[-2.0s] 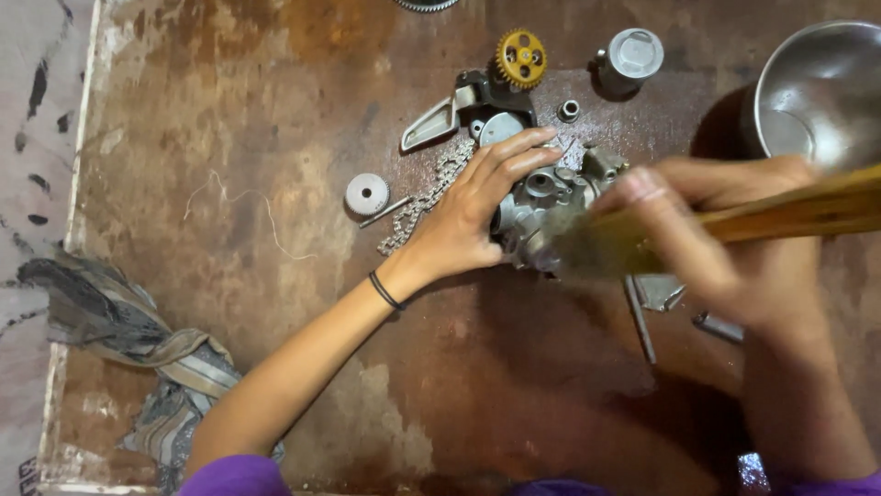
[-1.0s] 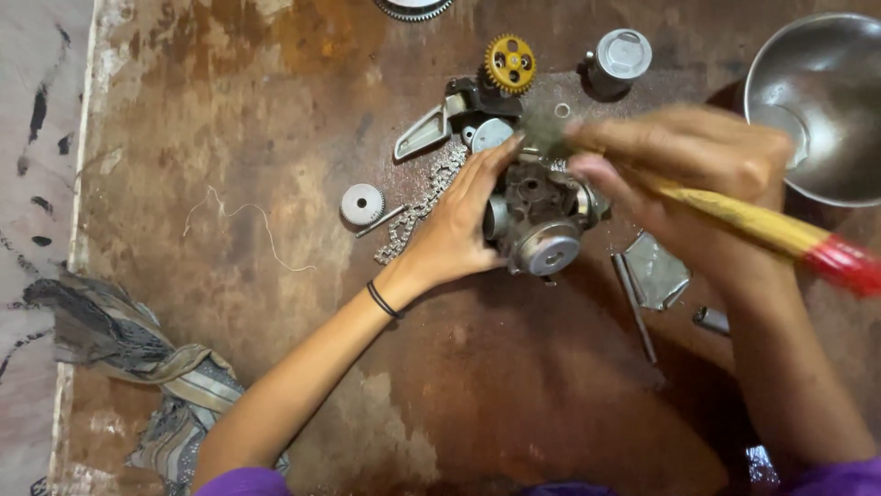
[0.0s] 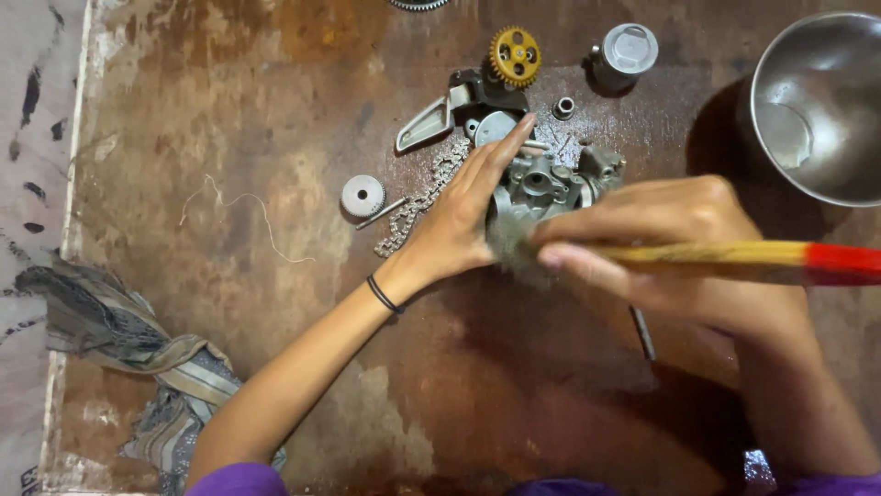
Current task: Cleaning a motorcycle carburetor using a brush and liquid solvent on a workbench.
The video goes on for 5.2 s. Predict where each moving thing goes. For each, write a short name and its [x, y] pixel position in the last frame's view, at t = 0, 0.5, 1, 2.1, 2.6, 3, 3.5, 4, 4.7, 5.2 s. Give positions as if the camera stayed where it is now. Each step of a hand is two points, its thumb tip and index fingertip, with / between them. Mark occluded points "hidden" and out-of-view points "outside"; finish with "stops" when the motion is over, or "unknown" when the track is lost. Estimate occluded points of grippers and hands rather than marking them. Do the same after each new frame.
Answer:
paintbrush with yellow and red handle: [681, 258] [661, 334] [701, 321] [715, 279] [780, 192] [823, 134] [876, 63] [816, 144] [685, 320] [722, 299]
left hand: [540, 256]/[526, 121] [517, 237]/[527, 125] [513, 239]/[533, 125] [513, 243]/[531, 125] [512, 243]/[525, 125] [527, 249]/[529, 119] [531, 242]/[535, 110] [522, 241]/[527, 117] [517, 237]/[526, 124] [528, 240]/[530, 119]
right hand: [549, 249]/[544, 225] [554, 303]/[551, 279] [603, 286]/[602, 266] [629, 275]/[630, 248] unknown

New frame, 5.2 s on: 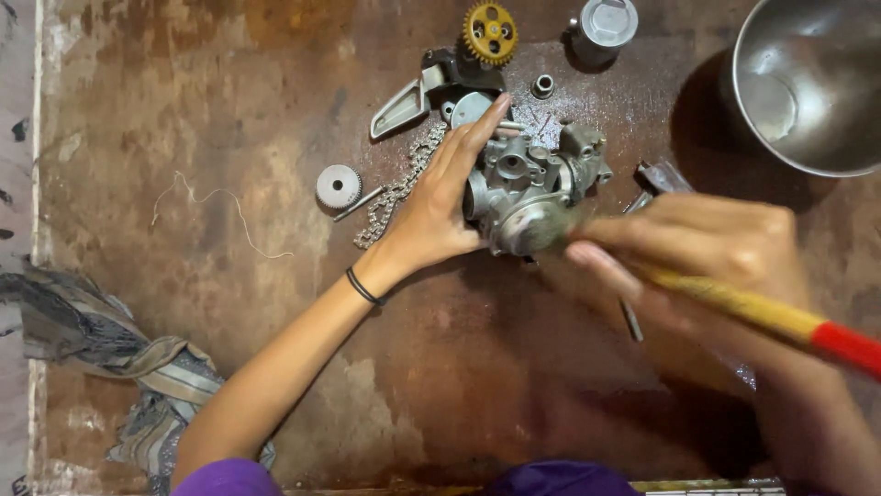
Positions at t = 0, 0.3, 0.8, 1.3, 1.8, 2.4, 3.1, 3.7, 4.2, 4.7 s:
paintbrush with yellow and red handle: [702, 292] [693, 279] [717, 253] [716, 202] [715, 180] [708, 275] [601, 330] [632, 332] [682, 359] [745, 312]
grey metal carburetor: [524, 194] [528, 194] [527, 198] [518, 199] [522, 199] [529, 195] [526, 193] [529, 198] [531, 194] [538, 172]
left hand: [509, 232]/[503, 107] [501, 228]/[504, 106] [496, 233]/[506, 110] [502, 232]/[500, 111] [510, 240]/[516, 134] [498, 229]/[522, 141] [499, 225]/[524, 139] [489, 219]/[525, 140] [503, 227]/[523, 132] [547, 237]/[528, 104]
right hand: [582, 251]/[587, 232] [577, 253]/[583, 232] [601, 233]/[602, 213] [615, 191]/[607, 179] [625, 191]/[614, 177] [645, 233]/[635, 224] [534, 273]/[533, 258] [547, 274]/[544, 262] [614, 282]/[607, 273] [654, 231]/[648, 218]

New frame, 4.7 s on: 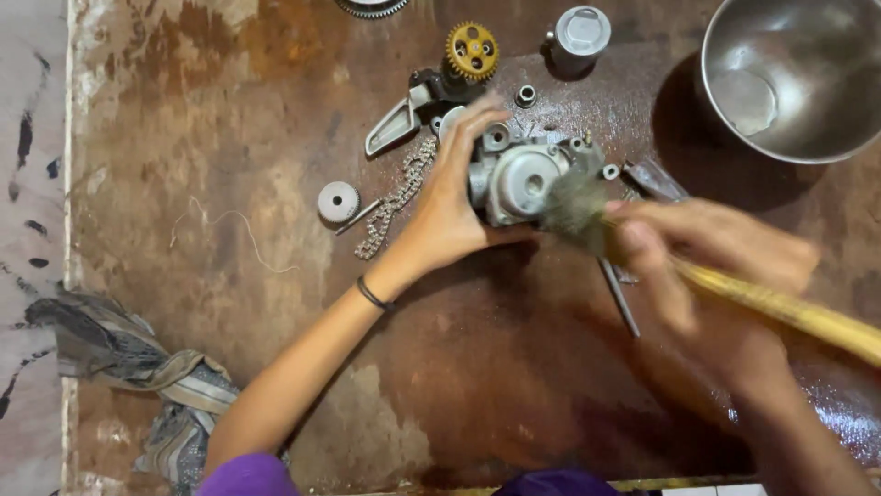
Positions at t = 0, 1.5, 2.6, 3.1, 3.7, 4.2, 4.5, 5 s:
paintbrush with yellow and red handle: [716, 285] [687, 211] [661, 266] [723, 184] [661, 85] [690, 66] [679, 63] [668, 40]
grey metal carburetor: [523, 178] [538, 141] [538, 143] [526, 146] [521, 149] [524, 150] stops
left hand: [538, 238]/[508, 117] [551, 204]/[520, 86] [550, 207]/[524, 89] [552, 203]/[520, 87] [556, 202]/[518, 85] stops
right hand: [626, 218]/[621, 207] [574, 197]/[561, 156] [610, 227]/[561, 190] [643, 168]/[603, 138] [553, 147]/[546, 109] [577, 136]/[577, 98] [574, 135]/[582, 94] [581, 115]/[593, 76]

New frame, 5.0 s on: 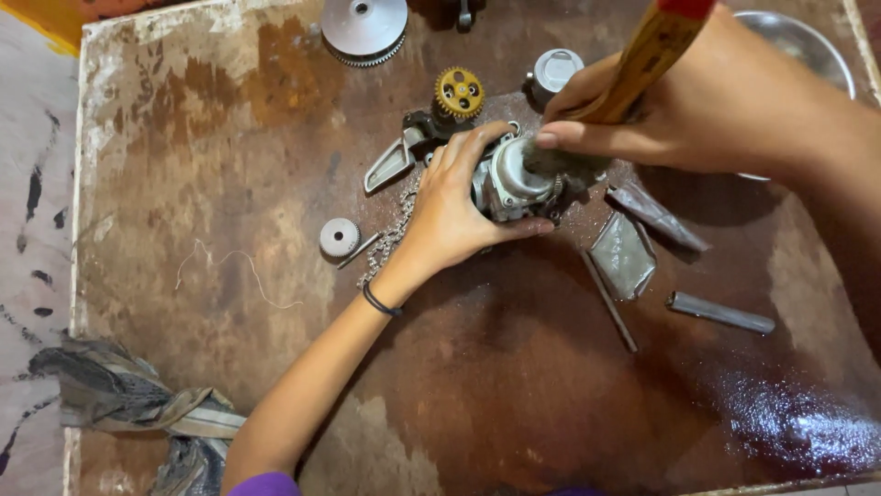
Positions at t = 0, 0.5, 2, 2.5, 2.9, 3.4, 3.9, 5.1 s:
paintbrush with yellow and red handle: [626, 85] [610, 112] [640, 62] [574, 115] [575, 110] [572, 120] [612, 105] [586, 315]
grey metal carburetor: [515, 185] [514, 190] [520, 176] [503, 174] [497, 179] [496, 175] [510, 180] [529, 177]
right hand: [557, 150]/[566, 118] [518, 170]/[520, 143] [546, 119]/[553, 97] [504, 190]/[523, 158] [503, 153]/[518, 141] [502, 149]/[508, 136] [542, 150]/[544, 146] [529, 284]/[519, 252]

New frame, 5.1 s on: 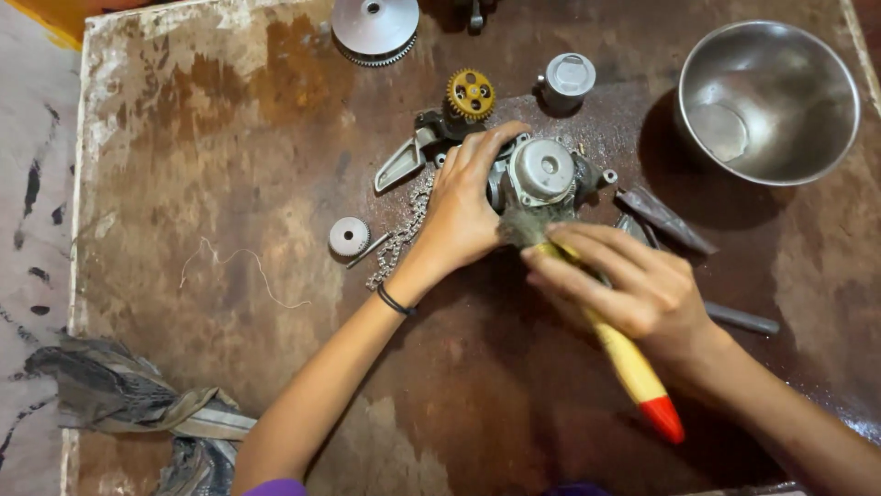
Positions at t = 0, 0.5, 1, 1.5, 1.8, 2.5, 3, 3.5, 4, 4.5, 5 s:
paintbrush with yellow and red handle: [599, 320] [660, 262] [650, 282] [655, 313] [689, 248] [618, 295] [669, 234] [717, 179] [703, 191] [683, 190] [656, 210]
grey metal carburetor: [540, 182] [544, 173] [534, 163] [543, 165] [515, 163] [527, 163] [519, 175] [531, 189] [518, 191] [525, 180] [502, 208]
left hand: [547, 223]/[523, 129] [554, 257]/[519, 118] [542, 220]/[501, 105] [564, 229]/[495, 111] [559, 214]/[485, 122] [548, 224]/[487, 130] [547, 229]/[487, 138] [552, 248]/[512, 140] [535, 246]/[509, 152] [531, 205]/[495, 141] [469, 175]/[473, 162]
right hand: [541, 288]/[533, 257] [586, 221]/[585, 201] [581, 219]/[588, 200] [595, 229]/[605, 214] [608, 175]/[614, 165] [556, 210]/[565, 191] [588, 183]/[593, 172] [636, 151]/[628, 141] [611, 162]/[608, 153] [610, 154]/[605, 139] [574, 188]/[575, 166]

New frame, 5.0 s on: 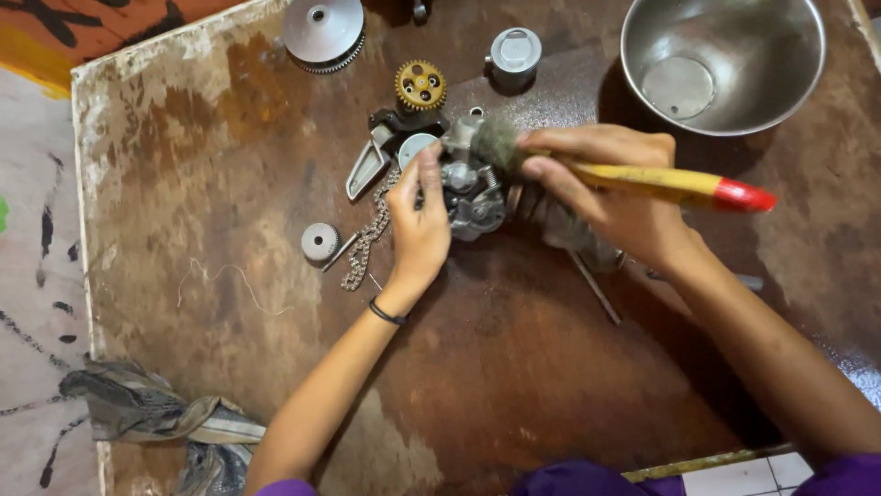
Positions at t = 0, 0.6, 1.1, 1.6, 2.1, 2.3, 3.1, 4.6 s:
paintbrush with yellow and red handle: [619, 176] [602, 257] [605, 277] [636, 283] [619, 304] [581, 304] [607, 291] [694, 194]
grey metal carburetor: [476, 187] [485, 217] [493, 224] [497, 231] [488, 231] [477, 235] [478, 225] [479, 232]
left hand: [434, 159]/[442, 143] [429, 157]/[456, 166] [439, 161]/[464, 172] [446, 161]/[466, 167] [481, 202]/[460, 162] [459, 191]/[458, 167] [442, 183]/[445, 172] [430, 191]/[445, 169]
right hand: [532, 164]/[528, 139] [523, 229]/[518, 206] [528, 247]/[525, 221] [556, 252]/[552, 231] [539, 267]/[536, 245] [515, 264]/[508, 241] [538, 255]/[533, 232] [612, 177]/[590, 142]

